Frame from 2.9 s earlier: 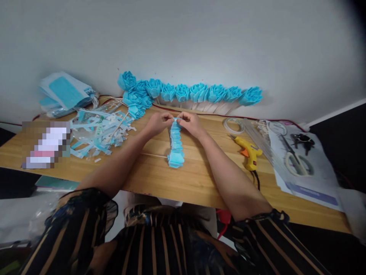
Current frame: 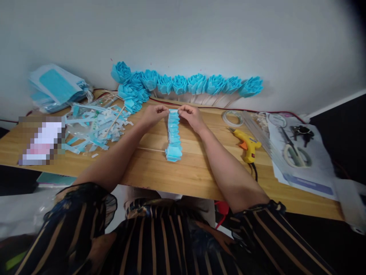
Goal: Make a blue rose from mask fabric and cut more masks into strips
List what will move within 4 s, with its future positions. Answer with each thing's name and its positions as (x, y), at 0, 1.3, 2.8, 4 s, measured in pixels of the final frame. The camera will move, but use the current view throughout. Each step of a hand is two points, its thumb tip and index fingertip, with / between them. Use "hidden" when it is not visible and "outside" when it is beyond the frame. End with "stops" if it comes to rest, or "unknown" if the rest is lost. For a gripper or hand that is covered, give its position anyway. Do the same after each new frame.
right hand: (177, 111)/(178, 114) (173, 112)/(175, 115) (174, 112)/(176, 116) (174, 111)/(171, 102)

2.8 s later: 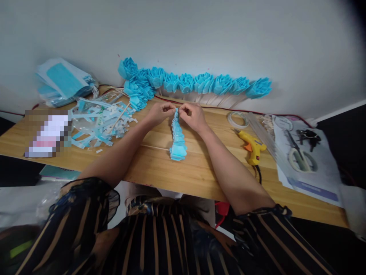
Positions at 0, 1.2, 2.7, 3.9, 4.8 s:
left hand: (175, 111)/(175, 112) (175, 108)/(173, 112) (172, 110)/(171, 112) (168, 109)/(170, 106) (173, 111)/(172, 111)
right hand: (179, 110)/(181, 115) (179, 110)/(177, 101) (182, 107)/(182, 113) (179, 113)/(175, 112) (177, 112)/(176, 112)

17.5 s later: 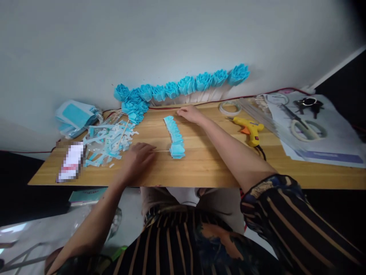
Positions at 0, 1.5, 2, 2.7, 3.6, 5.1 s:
blue fabric petal strip on a wooden stick: (175, 138) (177, 131) (177, 130) (179, 127) (178, 122) (172, 121)
left hand: (154, 153)/(156, 150) (158, 149)/(157, 150) (159, 144)/(159, 146) (161, 138)/(162, 142) (161, 137)/(162, 140) (157, 133)/(157, 136)
right hand: (178, 113)/(177, 116) (174, 108)/(176, 108) (176, 106)/(177, 107) (176, 104)/(177, 106) (174, 99)/(176, 102) (166, 101)/(168, 105)

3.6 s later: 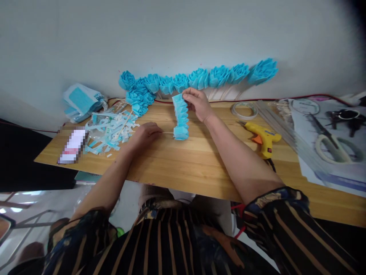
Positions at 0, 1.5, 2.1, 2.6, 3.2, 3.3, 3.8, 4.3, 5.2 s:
blue fabric petal strip on a wooden stick: (181, 119) (175, 118) (174, 116) (171, 112) (172, 117) (173, 118) stops
left hand: (162, 133)/(163, 136) (158, 128)/(158, 131) (159, 128)/(159, 133) (156, 126)/(157, 130) (154, 127)/(155, 129) (154, 127)/(156, 131) (155, 128)/(158, 129) stops
right hand: (180, 93)/(182, 97) (171, 94)/(173, 99) (167, 93)/(169, 98) (165, 94)/(167, 99) (166, 97)/(169, 102) (167, 99)/(171, 103) (169, 102)/(172, 105) (169, 105)/(171, 108) (170, 110)/(172, 112)

